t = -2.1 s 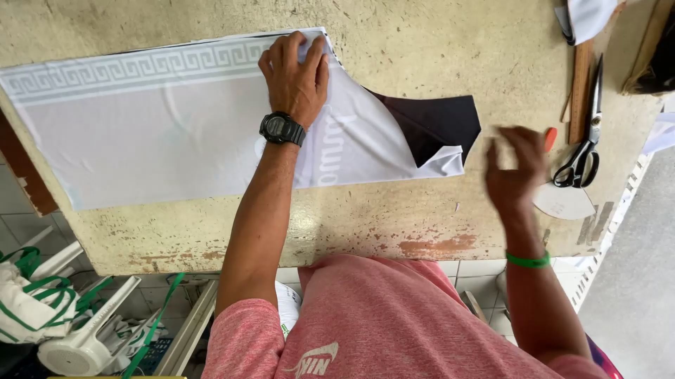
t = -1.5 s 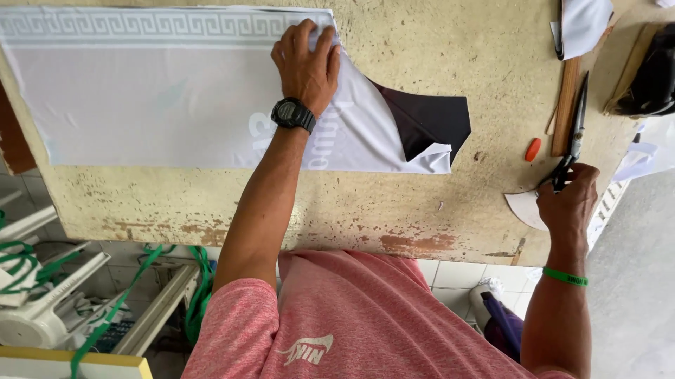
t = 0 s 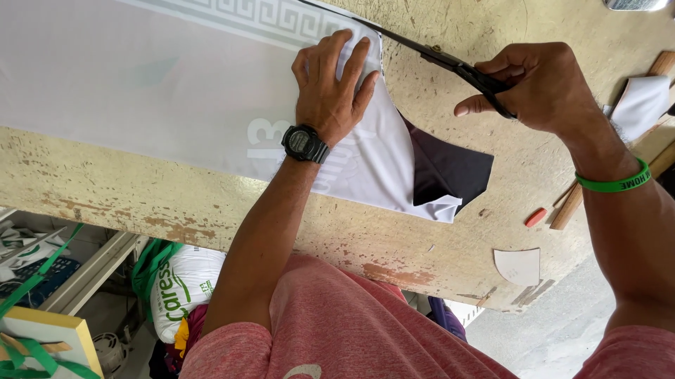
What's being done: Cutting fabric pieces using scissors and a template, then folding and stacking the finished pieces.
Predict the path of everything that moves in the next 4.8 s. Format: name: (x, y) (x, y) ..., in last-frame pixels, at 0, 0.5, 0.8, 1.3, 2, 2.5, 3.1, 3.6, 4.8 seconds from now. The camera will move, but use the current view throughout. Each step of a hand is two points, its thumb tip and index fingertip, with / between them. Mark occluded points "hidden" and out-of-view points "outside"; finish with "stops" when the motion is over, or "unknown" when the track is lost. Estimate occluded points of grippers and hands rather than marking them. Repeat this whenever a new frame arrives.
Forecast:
black-handled tailor scissors: (443, 58) (430, 57) (421, 56) (402, 54) (380, 48) (367, 41) (351, 33) (331, 29) (284, 17)
left hand: (376, 70)/(365, 44) (377, 72)/(358, 60) (376, 72)/(356, 64) (378, 72)/(355, 71) (380, 75)/(353, 77) (382, 77)/(355, 76) (374, 80)/(353, 88) (371, 80)/(354, 88) (372, 82)/(364, 74)
right hand: (463, 112)/(481, 81) (451, 116)/(468, 72) (438, 112)/(465, 80) (419, 111)/(445, 75) (399, 110)/(423, 61) (392, 100)/(418, 60) (379, 92)/(406, 58) (355, 84)/(393, 59) (312, 73)/(358, 48)

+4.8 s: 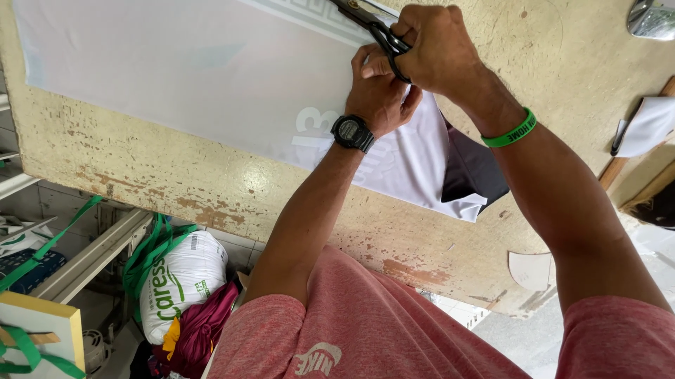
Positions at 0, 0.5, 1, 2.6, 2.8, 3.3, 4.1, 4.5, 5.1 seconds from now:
white printed jersey fabric panel: (256, 72) (256, 72) (256, 72) (256, 72) (296, 89) (326, 99) (343, 99) (330, 87) (310, 77)
black-handled tailor scissors: (361, 15) (350, 9) (352, 5) (510, 233) (512, 243) (510, 260) stops
left hand: (415, 85)/(409, 77) (416, 83)/(411, 76) (417, 79)/(407, 77) (433, 17)/outside (470, 175)/(466, 168) (481, 200)/(487, 203) (519, 207)/(520, 210) (523, 170)/(541, 170) (496, 160)/(501, 159)
right hand: (365, 71)/(413, 51) (349, 70)/(407, 41) (343, 53)/(402, 34) (478, 254)/(507, 252) (481, 257)/(504, 262) (479, 277)/(504, 275) (487, 225)/(535, 201) (486, 222)/(514, 208) (483, 222)/(511, 210)

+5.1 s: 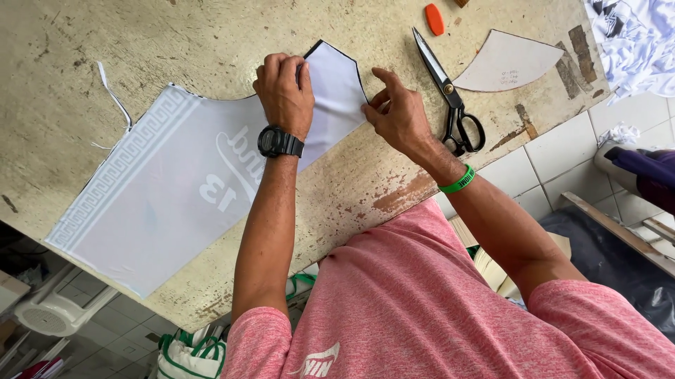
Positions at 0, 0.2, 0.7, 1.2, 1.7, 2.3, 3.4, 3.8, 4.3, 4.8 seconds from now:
black-handled tailor scissors: (449, 92) (449, 92) (449, 92) (449, 92) (449, 92) (449, 92) (458, 88) (412, 123) (280, 89) (247, 96)
left hand: (304, 66)/(303, 62) (304, 67)/(303, 64) (300, 63)/(299, 65) (302, 63)/(301, 65) (283, 93)/(278, 92) (327, 167)/(297, 145) (338, 163)/(302, 147) (305, 182)/(272, 170) (272, 158)/(255, 143) (262, 104)/(246, 87)
right hand: (364, 108)/(372, 70) (364, 108)/(373, 70) (364, 106)/(373, 70) (367, 107)/(372, 72) (358, 106)/(343, 79) (367, 127)/(352, 120) (454, 146)/(468, 123) (405, 178)/(410, 137) (299, 129)/(303, 95) (278, 114)/(275, 103)

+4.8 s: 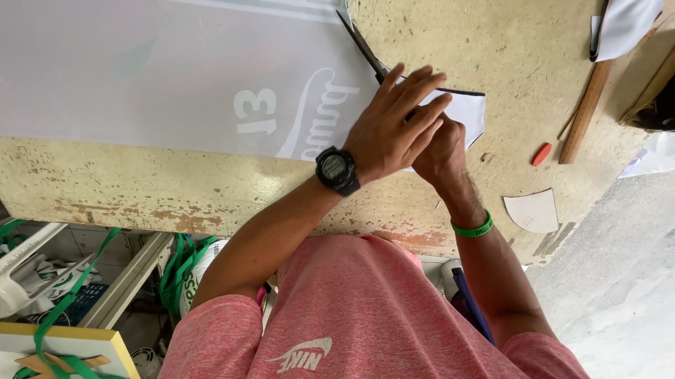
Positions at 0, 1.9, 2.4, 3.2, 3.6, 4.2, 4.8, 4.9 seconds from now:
black-handled tailor scissors: (378, 67) (370, 95) (367, 92) (467, 219) (471, 224) (478, 218) (527, 222) (532, 230)
curved cardboard template: (534, 211) (534, 211) (534, 211) (534, 211) (534, 211) (539, 218) (434, 202) (404, 212)
right hand: (408, 121)/(413, 110) (348, 110)/(377, 111) (343, 105)/(371, 106) (441, 257)/(474, 244) (468, 256)/(483, 243) (501, 264)/(497, 256) (529, 264)/(534, 259) (526, 268)/(534, 263)

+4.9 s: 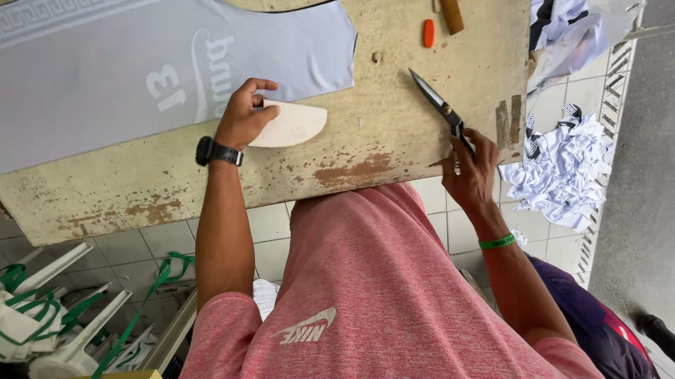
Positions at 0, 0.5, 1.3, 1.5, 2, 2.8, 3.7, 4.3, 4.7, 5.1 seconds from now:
curved cardboard template: (290, 123) (265, 136) (342, 59) (325, 56) (322, 71) (324, 70) (323, 71) (323, 69) (327, 64) (325, 63)
left hand: (275, 108)/(277, 90) (253, 124)/(249, 100) (319, 98)/(303, 67) (298, 88)/(288, 57) (308, 103)/(292, 72) (310, 101)/(295, 72) (310, 102)/(293, 74) (320, 100)/(297, 71) (341, 97)/(325, 75) (339, 94)/(324, 71)
right hand: (453, 149)/(452, 138) (350, 92)/(332, 82) (355, 76)/(362, 64) (350, 63)/(349, 62) (340, 74)/(354, 81) stops

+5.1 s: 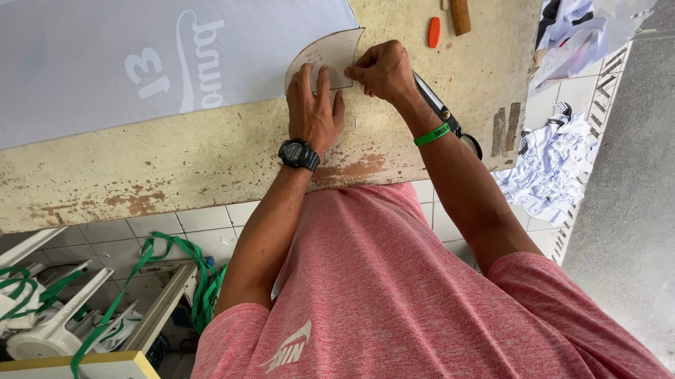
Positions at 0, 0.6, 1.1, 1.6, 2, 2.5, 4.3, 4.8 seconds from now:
black-handled tailor scissors: (446, 116) (446, 116) (446, 116) (446, 116) (446, 116) (446, 116) (426, 146) (279, 165)
curved cardboard template: (327, 59) (330, 55) (307, 75) (307, 75) (307, 75) (307, 75) (232, 32) outside
orange tailor's chalk: (433, 32) (433, 32) (432, 23) (280, 57) (284, 97) (287, 92) (405, 31) hidden
left hand: (340, 92)/(325, 67) (349, 91)/(333, 56) (363, 80)/(345, 41) (363, 76)/(339, 42) (365, 80)/(345, 48) (369, 81)/(349, 44) (259, 70)/(216, 36) unknown
right hand: (345, 70)/(356, 76) (346, 69)/(359, 75) (430, 21)/(432, 43) (289, 53)/(279, 45) (294, 85)/(288, 87) (304, 80)/(297, 76) (419, 185)/(419, 169) (259, 188)/(282, 189)

